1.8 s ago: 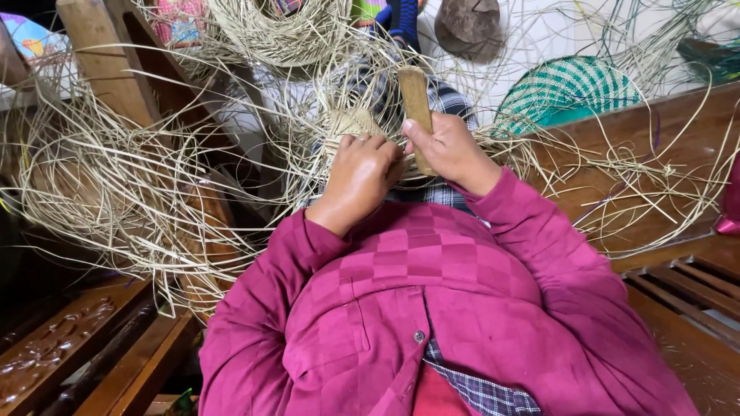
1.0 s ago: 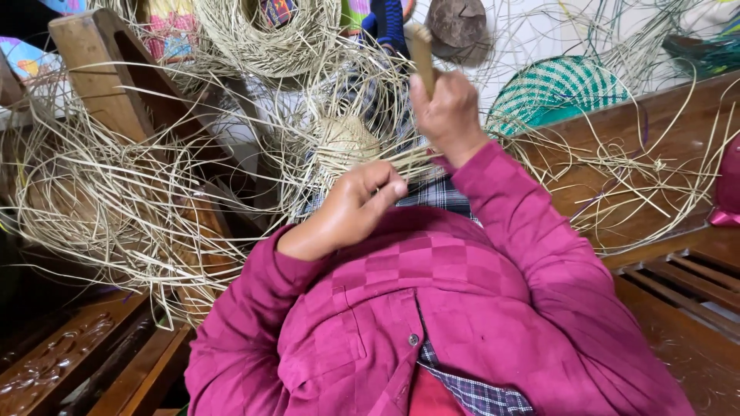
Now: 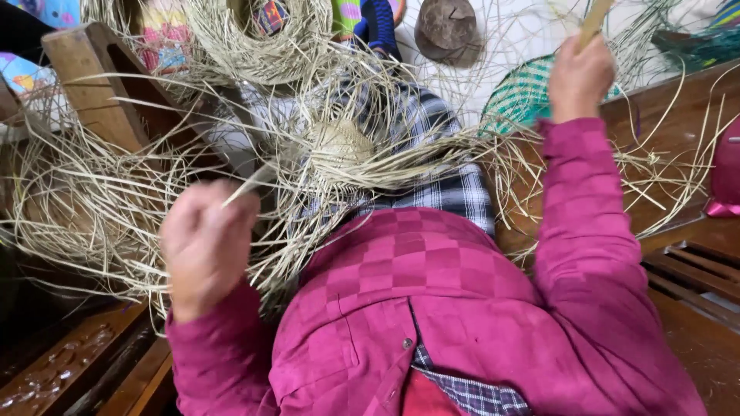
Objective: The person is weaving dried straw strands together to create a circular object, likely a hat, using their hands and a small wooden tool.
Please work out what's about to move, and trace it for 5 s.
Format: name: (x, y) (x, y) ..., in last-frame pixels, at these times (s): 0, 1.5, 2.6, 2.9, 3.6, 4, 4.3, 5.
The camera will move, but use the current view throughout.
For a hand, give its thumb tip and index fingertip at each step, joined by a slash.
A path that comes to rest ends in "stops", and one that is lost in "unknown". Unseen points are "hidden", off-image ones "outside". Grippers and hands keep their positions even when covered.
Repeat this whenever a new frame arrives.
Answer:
flat wooden tool: (592, 25) (400, 74) (366, 122) (356, 125) (400, 49) (420, 76) (353, 122) (347, 120)
long single straw strand: (254, 181) (376, 165) hidden hidden (374, 159) (359, 165) hidden hidden
left hand: (242, 201)/(239, 216) (357, 184)/(361, 193) (364, 158)/(365, 162) (361, 154)/(366, 162) (350, 177)/(355, 177) (343, 166)/(348, 168) (350, 169)/(355, 173) (351, 156)/(345, 161)
right hand: (570, 37)/(564, 46) (387, 85)/(390, 103) (355, 131)/(366, 150) (345, 133)/(363, 142) (392, 62)/(407, 80) (401, 84)/(383, 93) (342, 131)/(357, 146) (340, 131)/(360, 141)

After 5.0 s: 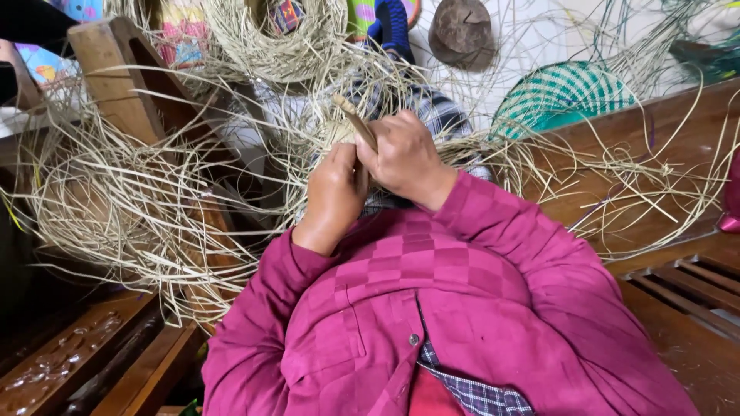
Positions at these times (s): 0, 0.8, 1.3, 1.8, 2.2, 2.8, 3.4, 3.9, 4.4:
flat wooden tool: (361, 127) (457, 31) (638, 19) (382, 133) (380, 124) (604, 24) (570, 163) (552, 184) (528, 211)
long single straw strand: hidden (363, 182) (199, 195) hidden hidden hidden (271, 163) hidden hidden
left hand: (363, 162)/(357, 166) (342, 200)/(335, 209) (87, 268)/(107, 268) (369, 159)/(366, 157) (370, 166)/(374, 172) (294, 224)/(290, 233) (250, 182)/(255, 177) (354, 185)/(357, 179) (346, 183)/(344, 182)
right hand: (353, 137)/(372, 148) (449, 44)/(460, 59) (619, 34)/(617, 56) (372, 143)/(369, 117) (371, 131)/(381, 145) (583, 34)/(579, 46) (561, 172)/(564, 189) (481, 152)/(478, 148) (382, 179)/(398, 192)

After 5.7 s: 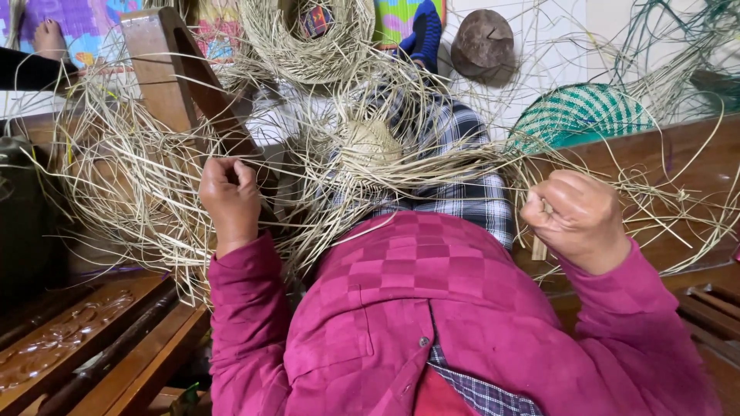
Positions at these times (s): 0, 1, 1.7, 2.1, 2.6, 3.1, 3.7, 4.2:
left hand: (235, 165)/(240, 169) (375, 166)/(371, 175) (309, 182)/(304, 198) (200, 189)/(212, 197) (120, 217)/(145, 229) (318, 178)/(321, 187) (376, 164)/(369, 178) (319, 161)/(324, 174)
right hand: (537, 186)/(542, 206) (395, 163)/(382, 149) (509, 94)/(506, 99) (574, 100)/(573, 103) (614, 102)/(608, 110) (492, 127)/(467, 91) (394, 189)/(390, 143) (439, 158)/(450, 102)

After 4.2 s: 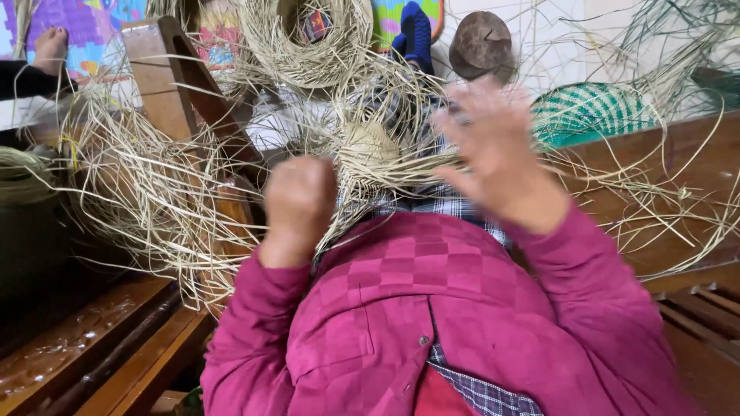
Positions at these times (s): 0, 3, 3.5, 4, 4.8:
long single straw strand: hidden (401, 266) (389, 352) (366, 239) hidden
left hand: (317, 167)/(322, 180) outside (360, 133)/(362, 138) (340, 157)/(337, 158) (257, 215)/(256, 194)
right hand: (436, 163)/(446, 108) outside (384, 112)/(378, 111) (491, 59)/(471, 65) (360, 197)/(356, 192)

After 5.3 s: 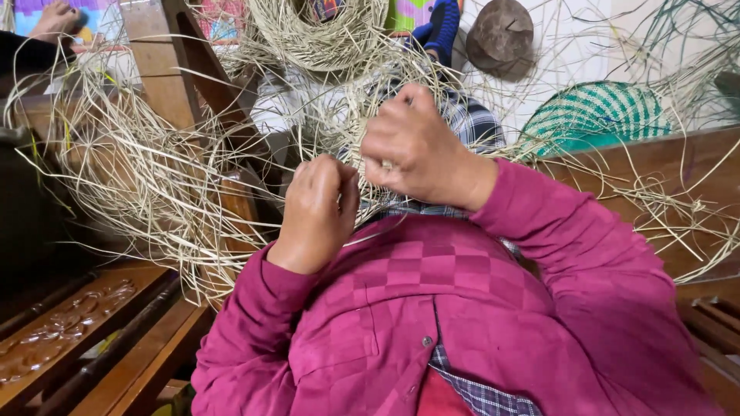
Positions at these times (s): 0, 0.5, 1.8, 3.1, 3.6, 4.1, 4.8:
partly woven straw hat: (364, 156) (364, 156) (389, 152) (372, 167) (364, 171) (359, 170) (363, 159)
long single straw strand: hidden hidden hidden hidden hidden (393, 153) (429, 132)
left hand: (352, 177)/(348, 179) (337, 195)/(332, 199) (210, 206)/(216, 203) (346, 162)/(349, 165) (346, 168)/(346, 173) (347, 166)/(349, 172) (349, 165)/(352, 168)
right hand: (364, 149)/(379, 154) (480, 3)/(482, 30) (371, 146)/(374, 148) (356, 156)/(359, 153) (343, 156)/(351, 153) (352, 171)/(357, 169) (363, 144)/(361, 147)

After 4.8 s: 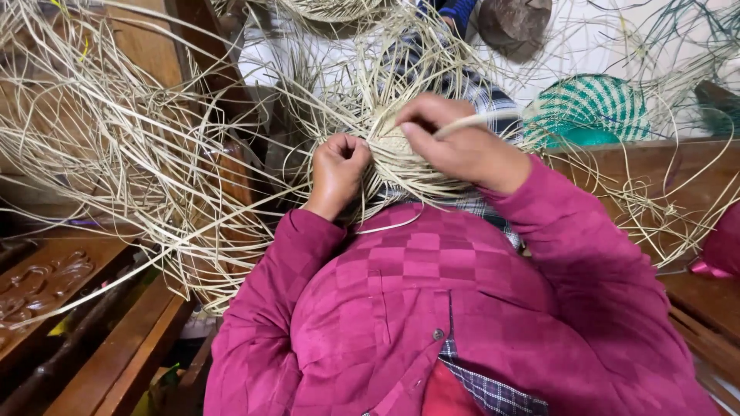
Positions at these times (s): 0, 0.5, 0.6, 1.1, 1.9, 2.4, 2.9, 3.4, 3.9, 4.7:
long single straw strand: (468, 121) hidden hidden hidden (367, 145) (357, 145) (359, 143) (356, 149) hidden hidden
right hand: (400, 129)/(395, 131) (388, 152)/(389, 151) (386, 148)/(386, 151) (386, 137)/(385, 133) (396, 150)/(385, 149) (391, 145)/(400, 150) (394, 140)/(382, 130) (398, 158)/(406, 159) (398, 139)/(408, 143) (397, 140)/(406, 148)

